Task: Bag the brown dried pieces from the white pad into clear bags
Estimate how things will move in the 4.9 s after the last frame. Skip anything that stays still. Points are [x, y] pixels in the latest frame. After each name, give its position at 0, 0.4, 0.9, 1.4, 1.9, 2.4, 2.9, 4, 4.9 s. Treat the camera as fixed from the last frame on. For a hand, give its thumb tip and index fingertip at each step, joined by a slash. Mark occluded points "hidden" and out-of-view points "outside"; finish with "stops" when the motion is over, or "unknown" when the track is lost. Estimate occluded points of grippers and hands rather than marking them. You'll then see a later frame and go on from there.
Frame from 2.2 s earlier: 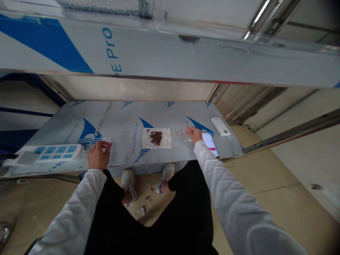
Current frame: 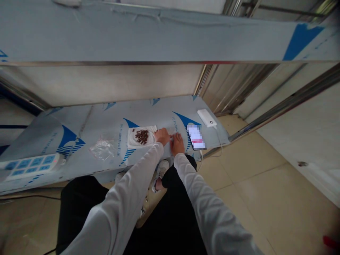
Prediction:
bunch of clear plastic bags: [103, 149] [103, 149] [97, 150] [96, 147] [95, 147] [87, 153] [90, 146] stops
flat clear zip bag: [171, 138] [167, 131] [90, 148] hidden hidden hidden hidden hidden hidden
small clear zip bag: hidden hidden hidden hidden hidden [87, 151] [118, 166] [132, 183] [127, 178]
left hand: [172, 135]/[166, 132] [168, 131]/[167, 133] [93, 149]/[71, 149] [84, 154]/[84, 151] [83, 157]/[84, 153] [88, 157]/[84, 153] [113, 161]/[116, 168] [128, 181]/[129, 187] [131, 181]/[131, 165]
right hand: [172, 141]/[172, 135] [170, 137]/[169, 128] [109, 152]/[105, 146] [103, 152]/[104, 149] [96, 154]/[99, 156] [91, 148]/[90, 148] [119, 167]/[121, 166] [139, 175]/[137, 174] [129, 176]/[125, 175]

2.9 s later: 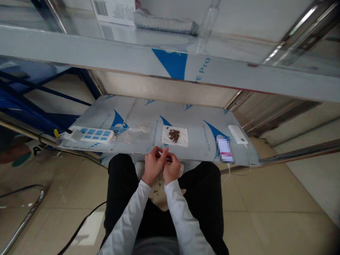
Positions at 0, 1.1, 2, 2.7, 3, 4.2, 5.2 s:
small clear zip bag: [163, 154] [171, 171] [169, 165] [174, 167] [178, 167] [168, 166] [174, 140]
left hand: [163, 149]/[161, 155] [169, 168]/[169, 173] [171, 169]/[173, 156] [176, 172]/[174, 164] [180, 172]/[179, 165] [174, 165]/[168, 160] [180, 141]/[176, 135]
right hand: [164, 155]/[164, 154] [177, 166]/[175, 165] [171, 164]/[167, 163] [172, 172]/[176, 169] [175, 171]/[178, 173] [177, 139]/[176, 134] [174, 138]/[171, 137]

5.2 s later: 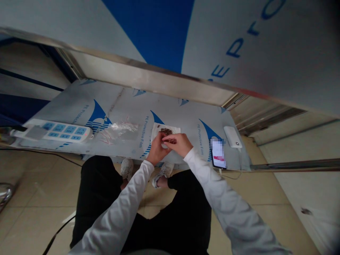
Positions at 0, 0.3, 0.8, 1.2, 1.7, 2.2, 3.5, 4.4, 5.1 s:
small clear zip bag: [165, 145] [165, 144] [163, 144] [152, 150] [153, 150] [163, 152] [166, 164] [168, 169] [167, 172]
left hand: [171, 146]/[167, 138] [172, 145]/[167, 137] [168, 145]/[163, 139] [157, 148]/[152, 143] [159, 148]/[153, 143] [170, 153]/[166, 146] [166, 159]/[166, 157] [165, 162]/[165, 165] [164, 165]/[164, 166]
right hand: [165, 144]/[161, 141] [164, 143]/[161, 140] [170, 136]/[167, 134] [168, 143]/[165, 141] [168, 140]/[165, 140] [164, 151]/[162, 150] [170, 161]/[168, 158] [177, 163]/[176, 165] [174, 169]/[170, 171]

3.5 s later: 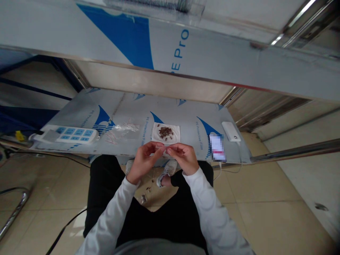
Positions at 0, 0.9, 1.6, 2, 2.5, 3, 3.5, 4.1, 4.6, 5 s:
small clear zip bag: [165, 156] [167, 160] [167, 163] [169, 168] [192, 141] stops
small clear zip bag: hidden hidden hidden hidden [111, 137] [119, 142] [154, 153] [158, 169] [152, 170] [153, 160]
pinch of brown dried pieces: hidden hidden hidden [173, 173] [190, 146] stops
left hand: [163, 149]/[164, 148] [163, 153]/[163, 156] [163, 156]/[163, 157] [168, 161]/[170, 164] [120, 135]/[114, 136] [125, 136]/[123, 136] [153, 163]/[154, 154] [166, 176]/[162, 149] [162, 171]/[154, 162] [157, 160]/[153, 155]
right hand: [166, 150]/[166, 149] [173, 153]/[173, 155] [171, 158]/[169, 161] [171, 162]/[172, 165] [194, 134]/[198, 134] [169, 143]/[167, 141] [159, 149]/[159, 147] [156, 169]/[154, 161] [171, 138]/[170, 137] [158, 155]/[158, 153]

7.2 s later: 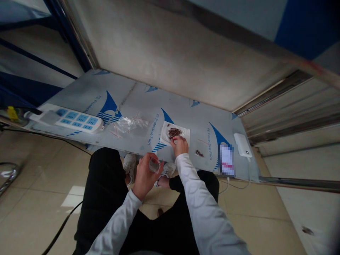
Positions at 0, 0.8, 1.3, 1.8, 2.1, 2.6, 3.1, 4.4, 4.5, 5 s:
small clear zip bag: [154, 166] [165, 168] [173, 171] [171, 170] [172, 169] [174, 173] [172, 176] [201, 153] stops
small clear zip bag: hidden hidden hidden hidden hidden hidden hidden [118, 131] [120, 132] [164, 163]
left hand: [162, 162]/[157, 161] [172, 170]/[169, 161] [183, 166]/[179, 164] [180, 167]/[176, 168] [183, 166]/[179, 165] [187, 167]/[184, 168] [182, 167]/[180, 171] [125, 128]/[120, 127] [125, 128]/[122, 126] [162, 170]/[167, 159]
right hand: [173, 141]/[172, 140] [165, 172]/[164, 168] [188, 171]/[186, 159] [185, 169]/[183, 168] [186, 169]/[182, 168] [187, 165]/[183, 167] [189, 168]/[185, 171] [208, 169]/[208, 162] [197, 166]/[197, 159] [167, 152]/[164, 148]

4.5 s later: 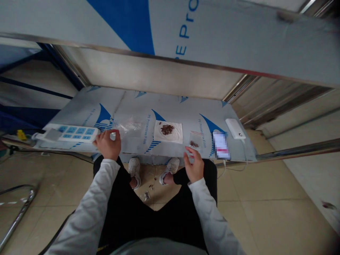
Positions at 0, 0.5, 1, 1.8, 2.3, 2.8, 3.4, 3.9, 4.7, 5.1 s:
small clear zip bag: [114, 136] [151, 153] [157, 160] [154, 158] [155, 154] [161, 152] [149, 159] [142, 157] [156, 156] [158, 163]
left hand: [117, 131]/[114, 131] [150, 159]/[154, 150] [163, 165]/[162, 148] [160, 159]/[154, 153] [160, 155]/[155, 149] [168, 153]/[164, 148] [156, 158]/[150, 153] [149, 155]/[144, 152] [163, 157]/[157, 151] [168, 164]/[161, 149]
right hand: [186, 153]/[186, 147] [153, 143]/[152, 141] [159, 162]/[154, 160] [167, 133]/[166, 133] [169, 130]/[167, 131] [161, 152]/[159, 149] [165, 136]/[166, 132] [166, 133]/[166, 132] [154, 158]/[152, 158] [165, 160]/[163, 160]

